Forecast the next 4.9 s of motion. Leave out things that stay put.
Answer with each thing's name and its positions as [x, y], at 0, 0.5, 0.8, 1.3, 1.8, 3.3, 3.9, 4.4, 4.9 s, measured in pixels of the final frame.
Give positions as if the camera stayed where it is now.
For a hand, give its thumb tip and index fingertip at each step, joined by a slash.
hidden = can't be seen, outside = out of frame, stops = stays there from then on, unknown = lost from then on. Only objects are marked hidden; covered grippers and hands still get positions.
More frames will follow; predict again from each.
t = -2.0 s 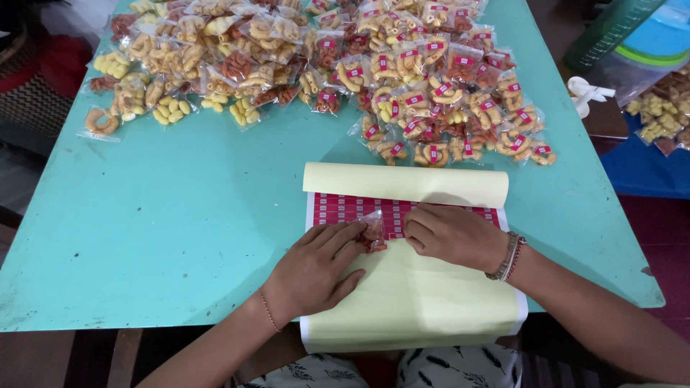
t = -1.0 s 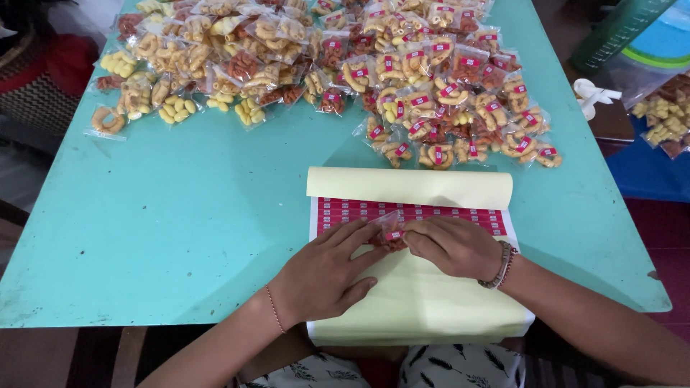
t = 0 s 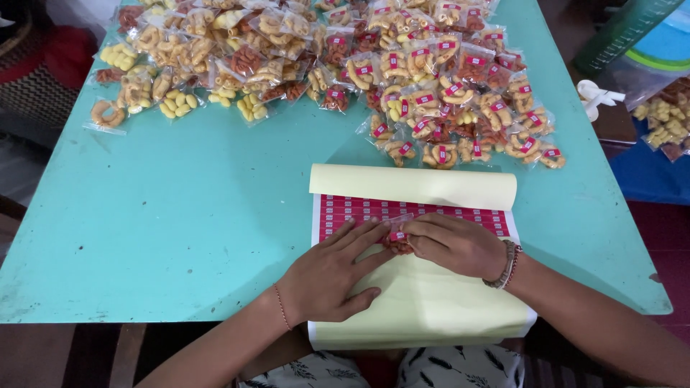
left hand: [379, 290]/[398, 249] [379, 289]/[399, 248] [378, 289]/[398, 249] [381, 289]/[393, 239] [380, 289]/[392, 244] [380, 290]/[394, 246] [379, 287]/[386, 246] [380, 288]/[387, 240] [373, 281]/[375, 248]
right hand: [412, 243]/[410, 235] [411, 239]/[411, 236] [414, 235]/[416, 239] [413, 236]/[408, 237] [410, 244]/[404, 240] [400, 261]/[403, 238] [405, 260]/[398, 241] [423, 276]/[394, 242] [490, 155]/[484, 143]

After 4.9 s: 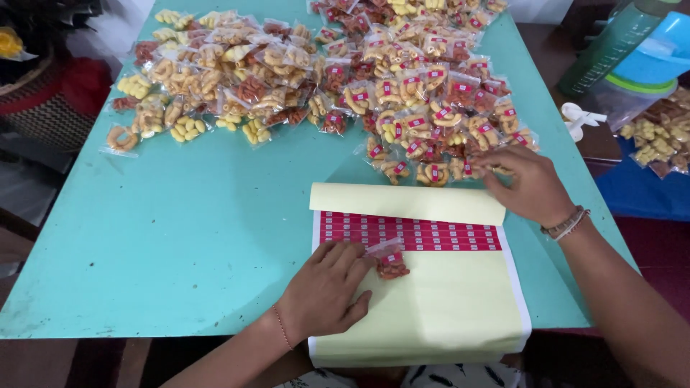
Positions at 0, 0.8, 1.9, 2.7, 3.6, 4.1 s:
clear packet of red snacks: [390, 262] [402, 242] [457, 93] stops
clear packet of curved orange snacks: [122, 139] [122, 139] [114, 152] [133, 185] [358, 272] [357, 274]
small magenta label sticker: [391, 259] hidden hidden [460, 91] stops
left hand: [371, 294]/[373, 262] [346, 274]/[353, 246] [119, 164]/[107, 152] [111, 200]/[117, 208] [357, 258]/[360, 248] [361, 297]/[362, 251]
right hand: [479, 174]/[473, 162] [417, 257]/[403, 233] [446, 100]/[446, 70] [401, 250]/[394, 253] [401, 255]/[394, 255] [395, 252]/[393, 252]

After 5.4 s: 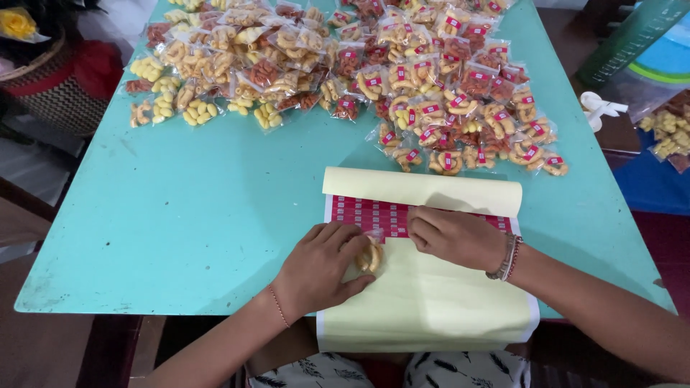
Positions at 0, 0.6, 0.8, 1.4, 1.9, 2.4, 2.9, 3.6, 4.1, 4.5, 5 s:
clear packet of curved orange snacks: [370, 257] [397, 261] stops
small magenta label sticker: [403, 230] [402, 251] [402, 252] [398, 255] [399, 255] [400, 255] [400, 255] [400, 254] [404, 253] [403, 255] [397, 256]
left hand: [368, 275]/[366, 242] [399, 290]/[394, 242] [400, 292]/[393, 238] [400, 290]/[394, 244] [400, 288]/[396, 253] [400, 288]/[398, 254] [400, 287]/[399, 255] [399, 287]/[396, 259] [402, 284]/[396, 261] [382, 287]/[396, 257] [372, 287]/[390, 257]
right hand: [415, 229]/[427, 231] [413, 256]/[416, 252] [411, 257]/[416, 251] [410, 257]/[414, 255] [409, 259]/[415, 256] [409, 257]/[416, 256] [408, 258]/[415, 257] [419, 263]/[408, 256] [425, 278]/[411, 265] [425, 278]/[409, 264] [419, 272]/[410, 263]

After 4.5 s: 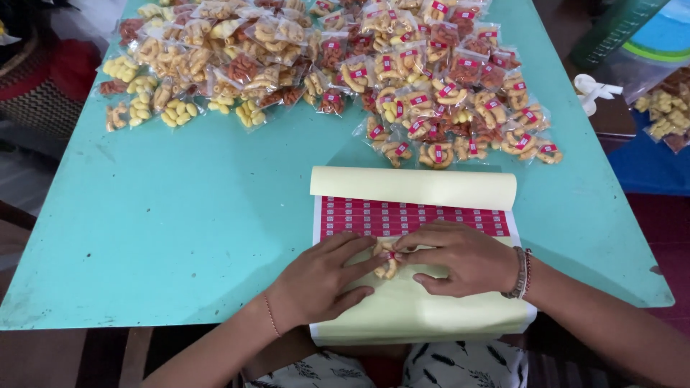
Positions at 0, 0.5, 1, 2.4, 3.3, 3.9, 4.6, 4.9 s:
clear packet of curved orange snacks: [387, 261] [384, 262] [382, 262] [421, 9] [462, 14] stops
clear packet of yellow snacks: [250, 114] [250, 114] [250, 114] [250, 114] [249, 113] [231, 151] [349, 260] [351, 259]
small magenta label sticker: [391, 255] [386, 257] [383, 258] hidden [465, 10] stops
left hand: [371, 290]/[385, 258] [362, 290]/[378, 258] [362, 290]/[374, 262] [330, 268]/[327, 238] [252, 142]/[243, 121] [209, 157]/[206, 163] [328, 249]/[335, 244] [338, 267]/[338, 238]
right hand: [415, 277]/[399, 264] [410, 271]/[401, 262] [401, 294]/[401, 265] [416, 33]/outside [384, 238]/[382, 236] [384, 228]/[389, 229] stops

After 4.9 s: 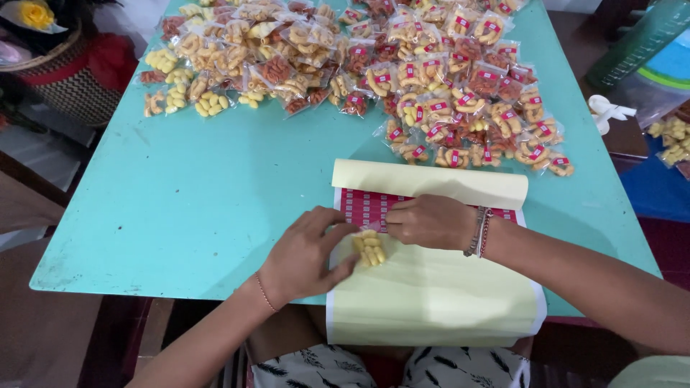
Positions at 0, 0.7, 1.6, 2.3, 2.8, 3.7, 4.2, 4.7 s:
clear packet of yellow snacks: [370, 249] [369, 250] [370, 249] [405, 258] stops
small magenta label sticker: hidden hidden [394, 222] [418, 246] [409, 252] stops
left hand: [356, 256]/[357, 229] [365, 273]/[362, 241] [362, 273]/[363, 242] [400, 284]/[404, 238] [398, 283]/[399, 240] [401, 286]/[401, 248] [402, 286]/[405, 254] [401, 285]/[403, 255]
right hand: [398, 227]/[403, 227] [401, 235]/[401, 229] [406, 221]/[412, 216] [432, 255]/[430, 250] [421, 258]/[425, 257] [418, 262]/[424, 259] [420, 263]/[423, 260] [424, 260]/[420, 256]

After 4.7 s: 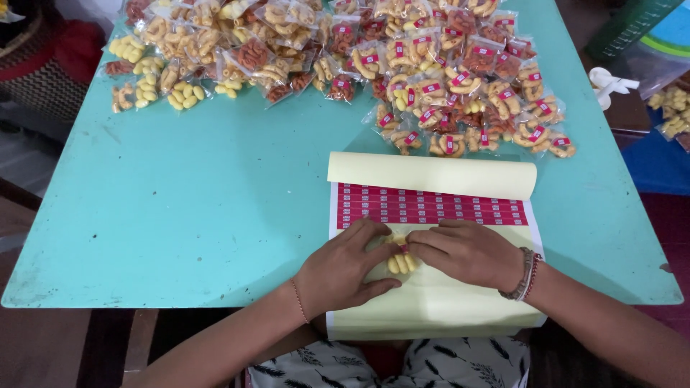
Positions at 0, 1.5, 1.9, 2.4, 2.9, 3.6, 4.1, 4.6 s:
clear packet of yellow snacks: [401, 258] [404, 258] [401, 256] [429, 162] [448, 8] stops
clear packet of red snacks: [252, 55] [252, 55] [252, 55] [252, 55] [252, 55] [245, 58] [281, 80] [318, 104]
small magenta label sticker: [403, 248] [404, 251] [400, 252] [431, 156] [437, 84] [444, 2] stops
left hand: [396, 281]/[397, 250] [383, 296]/[396, 255] [374, 306]/[390, 255] [247, 171]/[237, 149] [217, 149]/[214, 141] [220, 154]/[219, 150] [221, 154]/[220, 151] [222, 150]/[222, 145]
right hand: [420, 253]/[415, 249] [419, 282]/[418, 253] [409, 280]/[412, 255] [433, 184]/[433, 141] [450, 25]/[450, 5] [268, 79]/[236, 54] [260, 72]/[247, 65] [330, 89]/[325, 76]

